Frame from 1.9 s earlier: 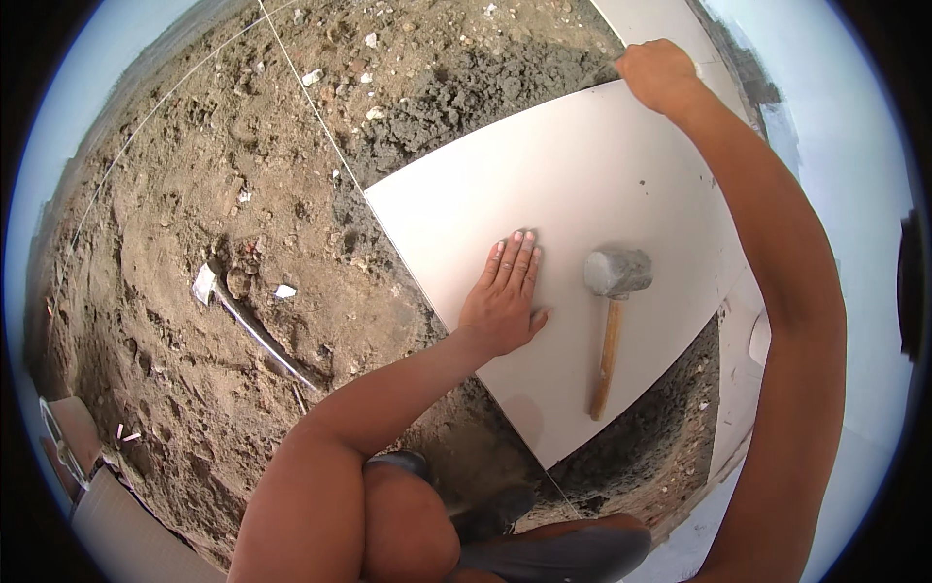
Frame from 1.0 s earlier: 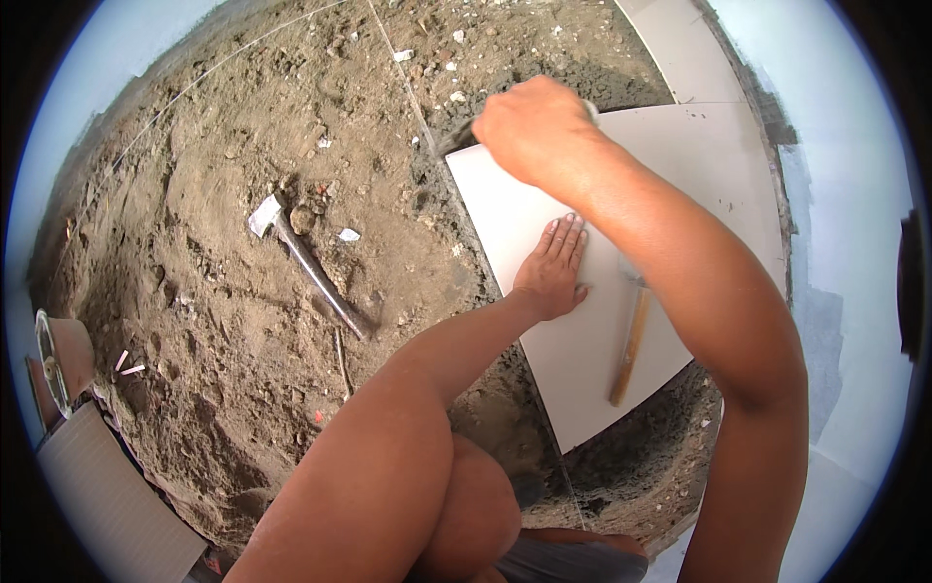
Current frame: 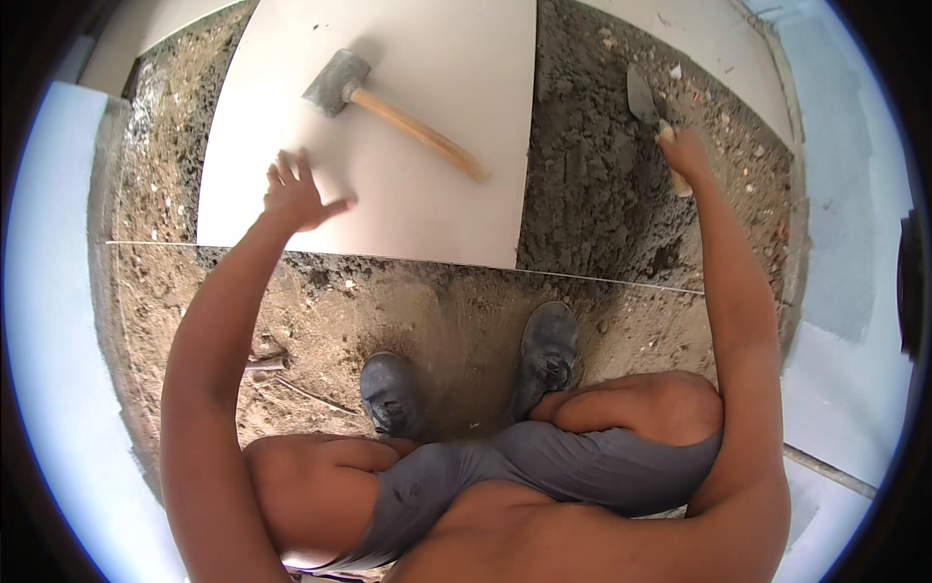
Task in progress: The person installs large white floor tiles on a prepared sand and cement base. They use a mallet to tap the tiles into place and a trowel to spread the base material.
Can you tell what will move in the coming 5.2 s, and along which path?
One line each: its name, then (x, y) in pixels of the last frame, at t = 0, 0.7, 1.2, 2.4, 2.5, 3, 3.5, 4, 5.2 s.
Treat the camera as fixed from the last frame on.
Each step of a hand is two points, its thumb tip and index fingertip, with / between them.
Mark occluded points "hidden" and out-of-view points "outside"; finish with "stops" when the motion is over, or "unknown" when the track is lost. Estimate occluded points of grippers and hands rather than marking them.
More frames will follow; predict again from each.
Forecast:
rubber mallet with wooden handle: (379, 108) (378, 105) (523, 53) (498, 84) (537, 70) (485, 30) (540, 64) (549, 43) (447, 181)
left hand: (357, 206)/(303, 151) (403, 245)/(353, 154) (404, 242)/(353, 152) (404, 242)/(353, 152) (407, 240)/(356, 151) (447, 273)/(399, 178) (446, 260)/(410, 172) (411, 213)/(362, 139) (359, 215)/(336, 136)
right hand: (659, 135)/(670, 134) (433, 167)/(438, 138) (574, 182)/(575, 190) (567, 165)/(580, 191) (579, 142)/(589, 172) (567, 130)/(569, 155) (584, 133)/(582, 152) (590, 129)/(586, 160) (521, 204)/(540, 225)

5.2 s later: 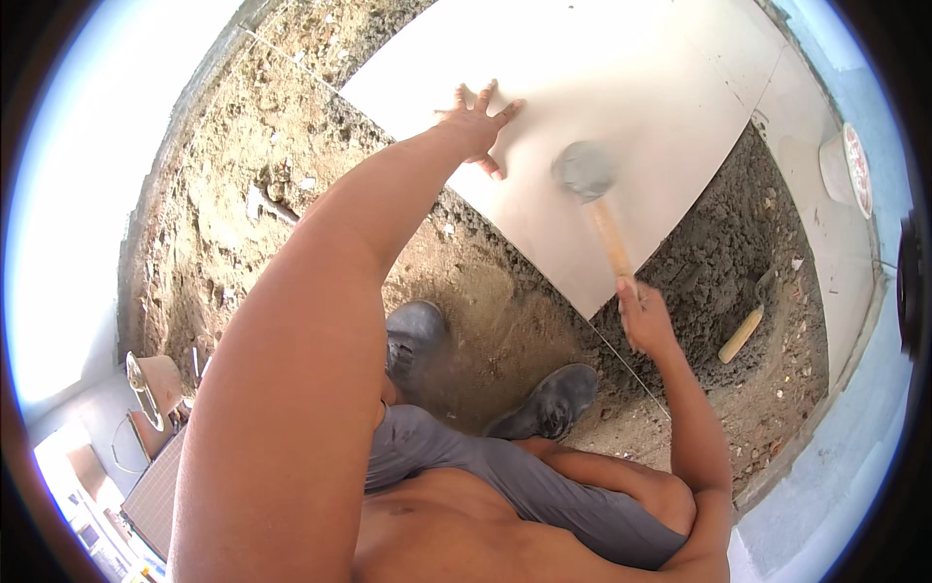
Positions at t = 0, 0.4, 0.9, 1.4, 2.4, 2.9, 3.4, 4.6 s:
rubber mallet with wooden handle: (600, 216) (632, 172) (669, 124) (693, 60) outside outside (567, 11) outside
left hand: (494, 181)/(521, 104) (509, 184)/(516, 100) (549, 181)/(540, 90) (539, 182)/(536, 92) (572, 131)/(540, 51) (567, 159)/(507, 79) (564, 158)/(511, 76) (539, 154)/(502, 65)
right hand: (633, 275)/(631, 301) (655, 252)/(651, 285) (679, 196)/(669, 219) (694, 147)/(680, 181) (645, 42)/(642, 76) (615, 49)/(615, 78) (602, 57)/(611, 92) (567, 53)/(577, 91)

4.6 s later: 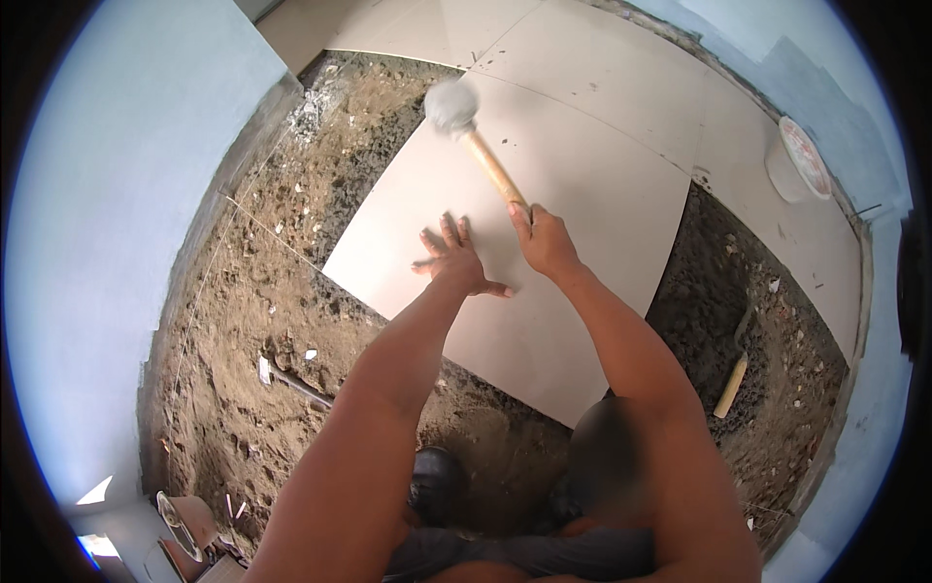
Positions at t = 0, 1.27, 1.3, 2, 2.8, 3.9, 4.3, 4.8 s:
rubber mallet with wooden handle: (475, 146) (633, 119) (645, 113) (572, 166) (603, 158) (429, 153) (401, 181) (608, 215)
left hand: (508, 298)/(460, 219) (527, 300)/(487, 254) (534, 306)/(495, 262) (534, 306)/(500, 265) unknown
right hand: (511, 204)/(528, 234) (627, 199)/(611, 234) (634, 198)/(616, 231) (552, 229)/(540, 253) (600, 237)/(601, 259) (490, 232)/(510, 254) (466, 259)/(489, 273) (633, 239)/(619, 288)

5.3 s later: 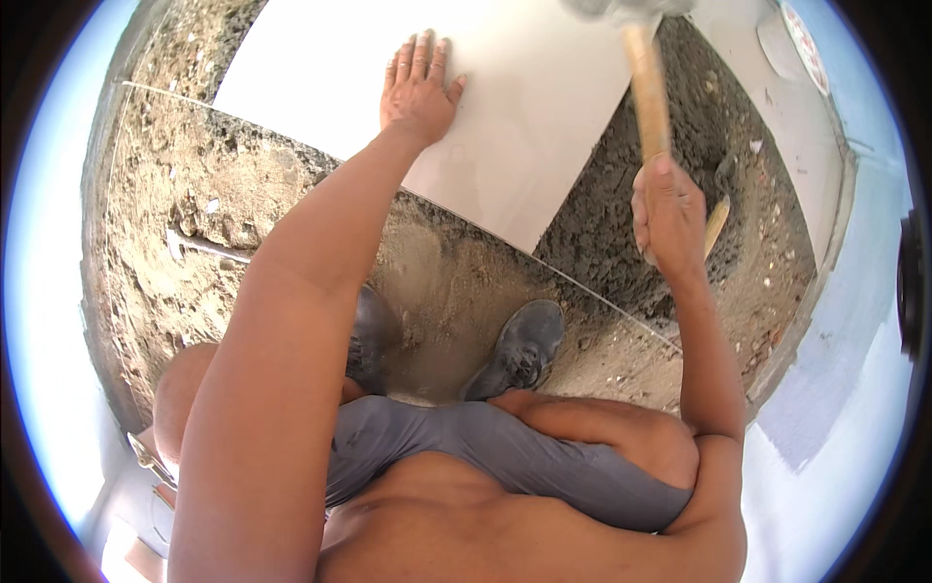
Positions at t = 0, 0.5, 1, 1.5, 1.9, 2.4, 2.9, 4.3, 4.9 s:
rubber mallet with wooden handle: (641, 51) (621, 81) (609, 82) (606, 81) (600, 77) outside outside (662, 41) outside
left hand: (464, 75)/(447, 37) (474, 97)/(456, 47) (479, 235)/(521, 143) unknown
right hand: (657, 167)/(639, 203) (624, 138)/(624, 177) (611, 134)/(606, 158) (606, 132)/(603, 162) (597, 139)/(596, 166) (645, 97)/(630, 126) (642, 30)/(621, 61) (636, 121)/(618, 145) (589, 36)/(608, 35)

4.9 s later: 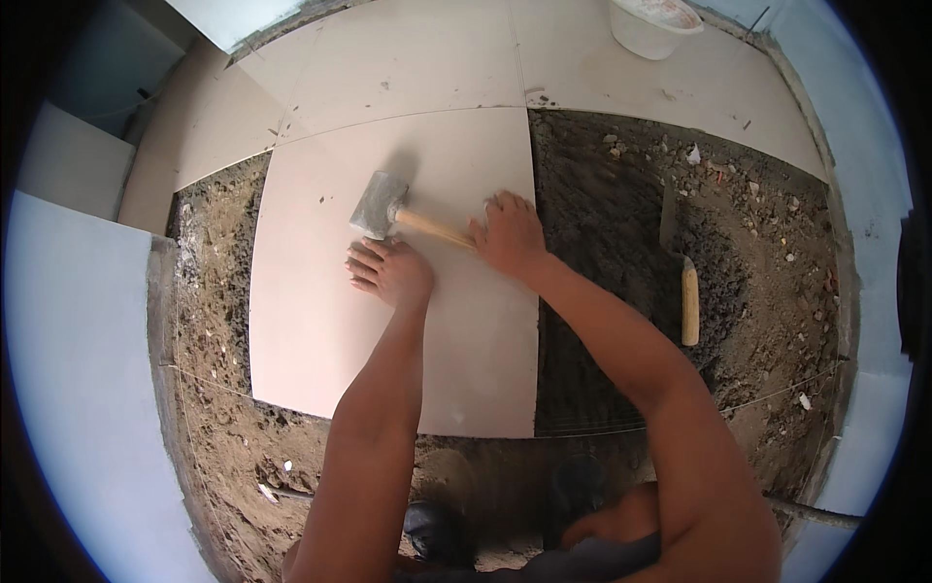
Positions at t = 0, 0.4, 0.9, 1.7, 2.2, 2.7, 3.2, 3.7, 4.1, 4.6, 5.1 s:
white plastic bucket with red stains: (652, 23) (652, 23) (652, 23) (557, 30) (536, 28) stops
thin tile spacer strip: hidden hidden hidden hidden hidden hidden outside (309, 133) (289, 143) (283, 139) (281, 140)
left hand: (396, 241)/(361, 241) (388, 244)/(352, 251) (392, 253)/(353, 259) (407, 259)/(364, 254) (406, 255)/(362, 256) (402, 253)/(358, 258) (409, 257)/(364, 259) (422, 256)/(369, 255) (428, 252)/(378, 258) stops
right hand: (476, 219)/(493, 198) (488, 135)/(506, 111) (571, 68)/(587, 52) (575, 34)/(596, 44) (583, 48)/(586, 49) (579, 41)/(582, 43) outside (316, 128)/(322, 125) (299, 139)/(300, 140) stops

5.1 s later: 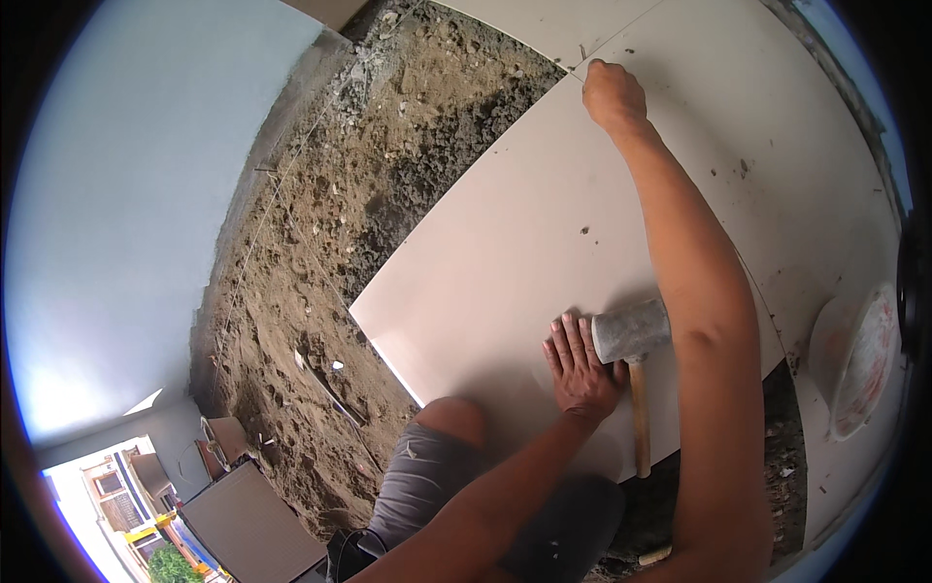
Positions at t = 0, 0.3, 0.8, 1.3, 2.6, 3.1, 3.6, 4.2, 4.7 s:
rubber mallet with wooden handle: (635, 367) (635, 367) (635, 367) (635, 367) (635, 367) (635, 367) (635, 367) (647, 346) (611, 355)
thin tile spacer strip: (585, 67) (615, 83) (782, 357) (779, 336) (785, 336) (782, 334) hidden hidden hidden
right hand: (600, 84)/(597, 86) (620, 86)/(622, 89) (776, 358)/(775, 353) (781, 342)/(783, 337) (787, 343)/(789, 338) (780, 342)/(784, 335) (715, 388)/(740, 377) (648, 386)/(670, 374) (622, 394)/(646, 382)

